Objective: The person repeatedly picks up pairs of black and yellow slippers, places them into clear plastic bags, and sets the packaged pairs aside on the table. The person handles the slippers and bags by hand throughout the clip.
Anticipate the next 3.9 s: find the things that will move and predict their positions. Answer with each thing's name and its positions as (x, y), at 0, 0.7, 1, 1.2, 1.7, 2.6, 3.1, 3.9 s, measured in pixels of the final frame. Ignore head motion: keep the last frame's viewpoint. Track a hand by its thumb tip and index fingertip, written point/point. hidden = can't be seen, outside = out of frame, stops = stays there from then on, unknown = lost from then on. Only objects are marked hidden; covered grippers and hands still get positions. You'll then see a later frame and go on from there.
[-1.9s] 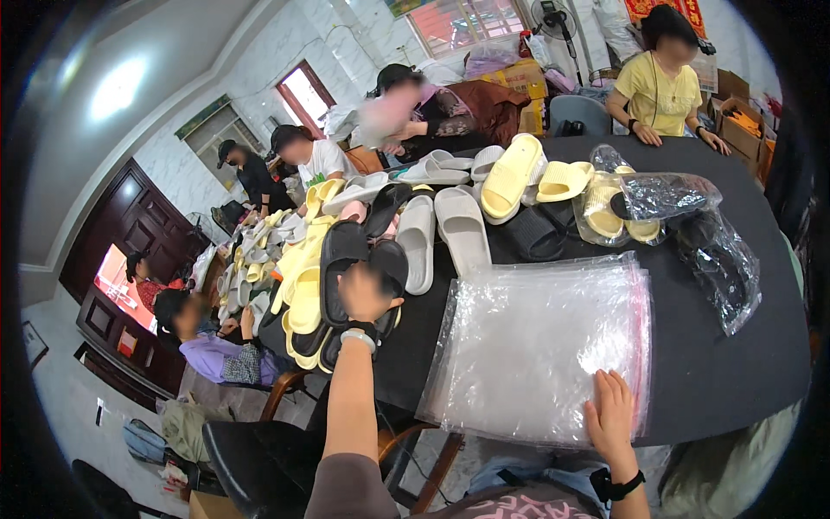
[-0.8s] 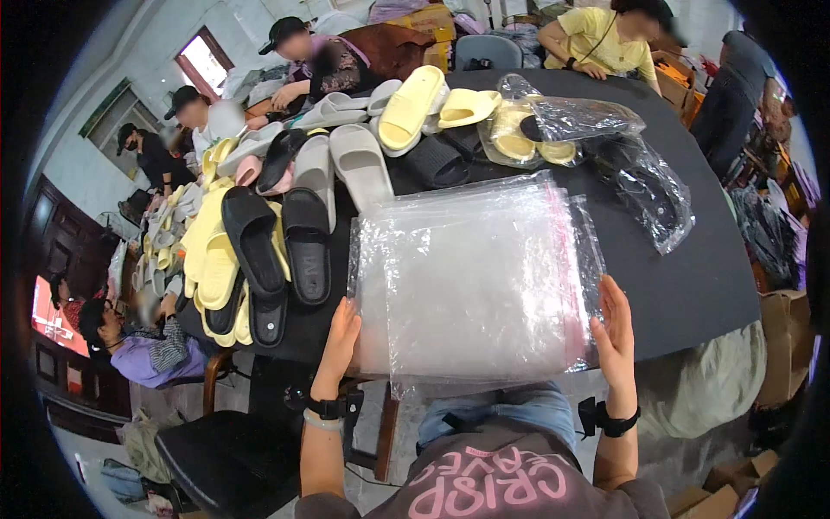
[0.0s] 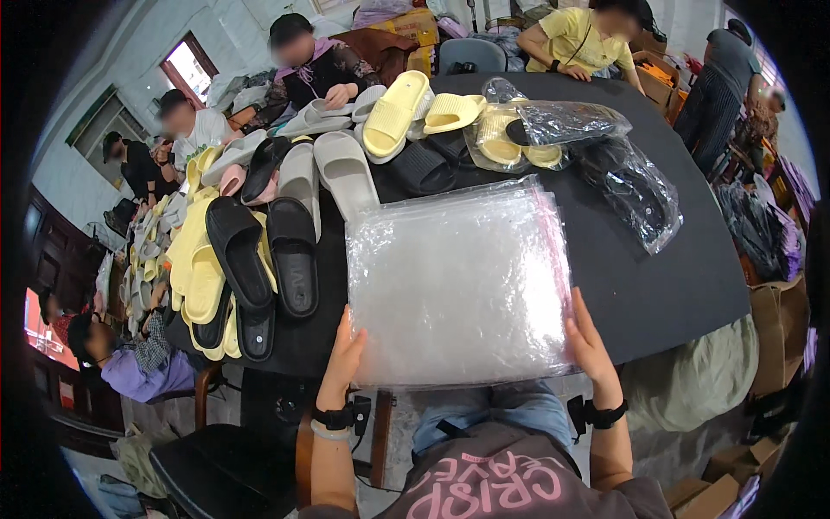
pair of black ribbed slippers: (630, 186) (630, 186) (630, 186) (630, 186) (630, 186) (622, 186) (664, 230) (476, 306)
clear plastic bag: (633, 192) (633, 192) (633, 192) (633, 192) (633, 192) (622, 186) (670, 211) (485, 284)
left hand: (363, 332)/(348, 307) (404, 340)/(385, 306) (407, 344)/(384, 310) (407, 344)/(385, 311) (450, 340)/(431, 306) (460, 337)/(441, 302) (462, 337)/(442, 303) (456, 346)/(450, 321)
right hand: (568, 320)/(577, 289) (506, 342)/(514, 302) (504, 344)/(511, 306) (502, 344)/(509, 306) (513, 341)/(519, 301) (651, 200)/(655, 191) (722, 180)/(719, 169) (560, 198)/(537, 197)

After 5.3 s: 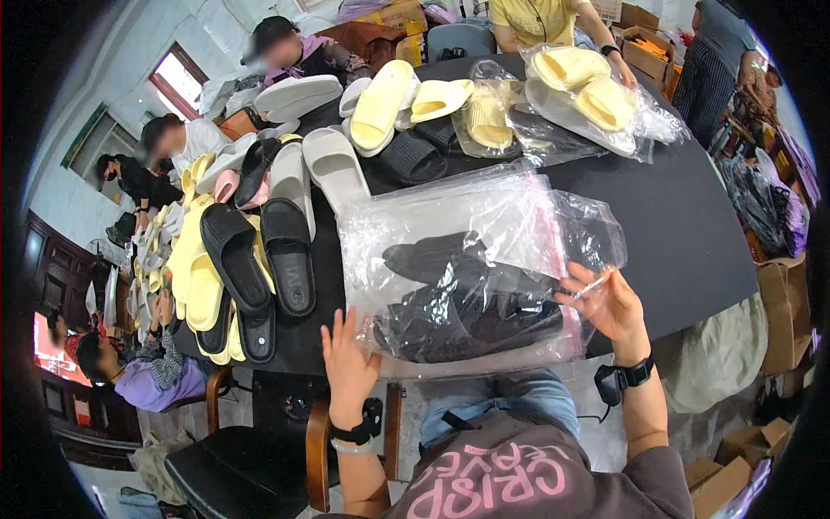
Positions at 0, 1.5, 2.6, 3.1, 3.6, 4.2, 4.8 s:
pair of black ribbed slippers: (467, 298) (466, 292) (633, 268) stops
clear plastic bag: (493, 285) (476, 288) (460, 271) (453, 267) (456, 267) (465, 279) (467, 282)
left hand: (376, 349)/(367, 319) (408, 345)/(385, 318) (401, 325)/(368, 299) (379, 322)/(369, 311) (349, 335)/(340, 314) (354, 327)/(348, 311) (346, 332)/(334, 315)
right hand: (618, 273)/(599, 277) (480, 306)/(464, 289) (644, 270)/(647, 263) (578, 305)/(590, 273) (560, 312)/(562, 314) (587, 310)/(589, 313) (595, 315)/(591, 307)

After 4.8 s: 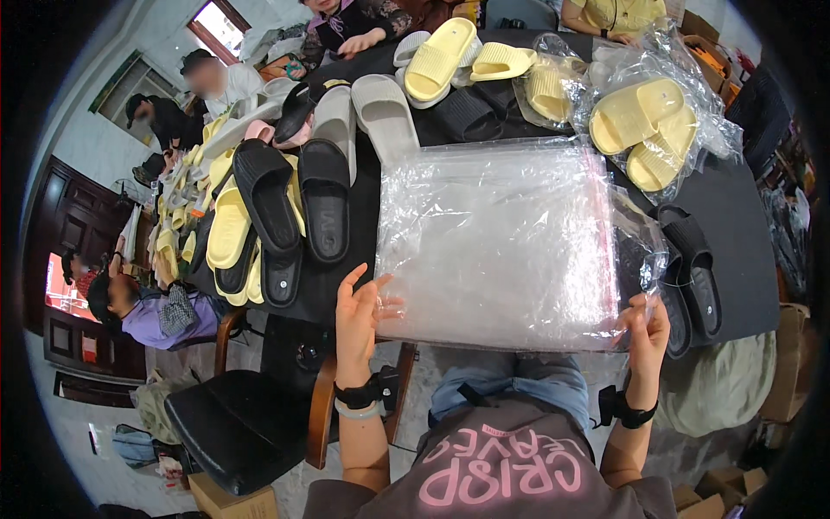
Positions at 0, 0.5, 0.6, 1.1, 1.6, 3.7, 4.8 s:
clear plastic bag: (516, 249) (502, 245) (505, 244) (518, 257) (502, 244) (503, 241) (495, 241)
left hand: (377, 285)/(366, 266) (375, 295)/(365, 271) (376, 297)/(371, 274) (389, 295)/(390, 274) (384, 302)/(385, 284) (430, 286)/(384, 245) (372, 198)/(366, 180)
right hand: (634, 309)/(631, 301) (612, 311)/(606, 306) (646, 310)/(615, 307) (534, 298)/(509, 269) (534, 230)/(528, 194) (606, 304)/(632, 259) unknown

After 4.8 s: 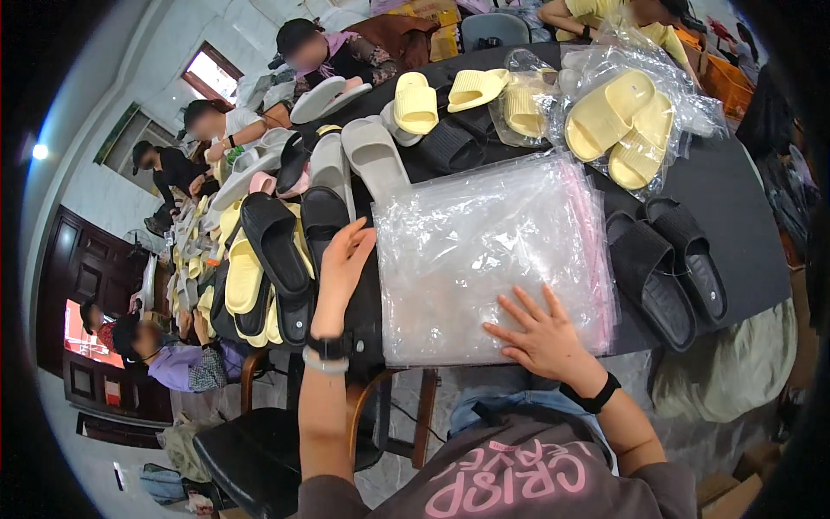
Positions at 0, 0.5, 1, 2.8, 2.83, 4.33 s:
pair of black ribbed slippers: (665, 269) (665, 269) (665, 269) (665, 269) (665, 269) (707, 250)
left hand: (372, 238)/(364, 221) (383, 203)/(386, 205) (391, 210)/(394, 208) (455, 307)/(427, 271) (452, 308)/(425, 273) (507, 333)/(483, 291)

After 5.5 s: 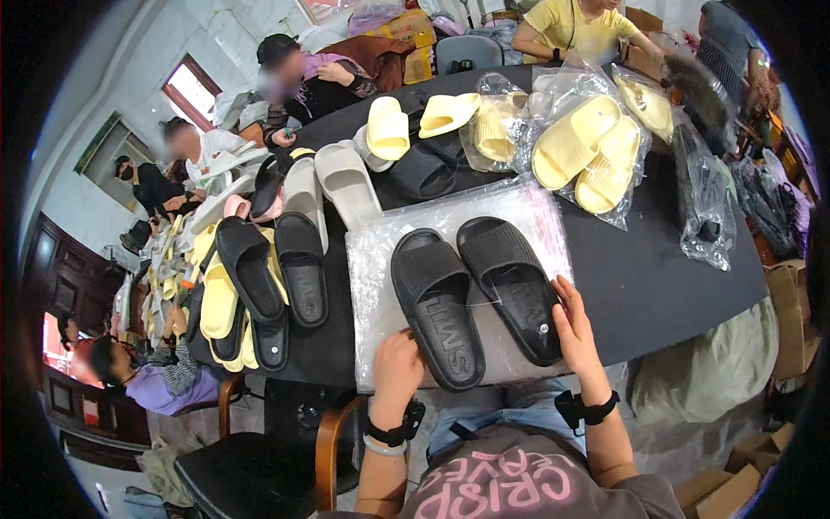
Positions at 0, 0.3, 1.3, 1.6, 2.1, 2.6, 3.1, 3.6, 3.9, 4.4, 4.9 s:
pair of black ribbed slippers: (475, 296) (470, 303) (303, 289) (300, 283) (282, 286) (263, 293) (241, 284) (256, 274) (257, 270) (256, 276) (283, 294)
black slipper: (250, 269) (250, 269) (250, 269) (229, 246) (226, 238) (208, 251) (195, 246) (205, 235) (230, 252) stops
left hand: (420, 353)/(424, 342) (453, 338)/(445, 312) (319, 300)/(304, 287) (351, 298)/(318, 278) (325, 300)/(291, 285) (301, 308)/(269, 290) (276, 309)/(250, 285) (289, 296)/(270, 274) (279, 288)/(274, 276) (272, 302)/(271, 289) (373, 334)/(354, 302)
right hand: (553, 307)/(559, 278) (553, 314)/(549, 289) (527, 335)/(528, 307) (528, 335)/(529, 307) (530, 337)/(530, 310) (532, 336)/(532, 308) (533, 336)/(536, 306) (532, 334)/(535, 301) unknown

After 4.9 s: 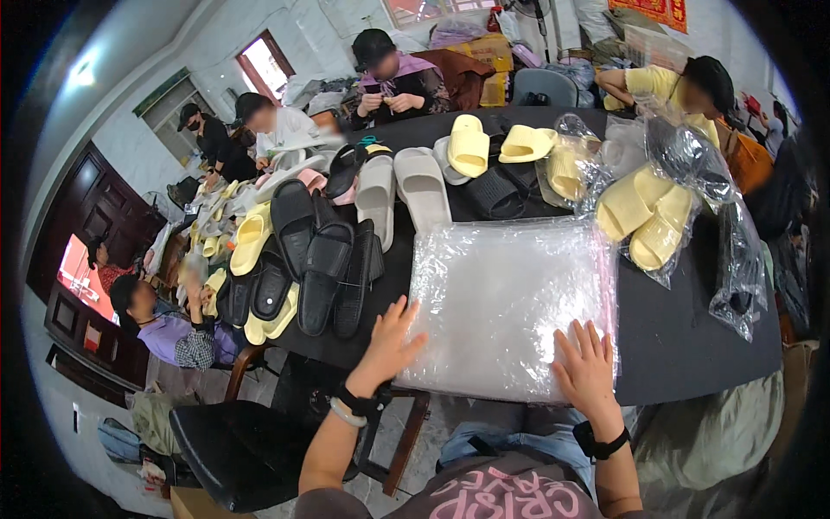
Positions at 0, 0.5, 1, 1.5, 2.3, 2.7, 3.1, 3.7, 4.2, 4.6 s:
left hand: (420, 335)/(408, 301) (439, 357)/(421, 317) (441, 347)/(420, 313) (444, 346)/(420, 312) (429, 339)/(424, 294) (453, 285)/(444, 252) (453, 287)/(435, 255) (457, 366)/(450, 328) (478, 360)/(471, 328) (507, 370)/(498, 337)

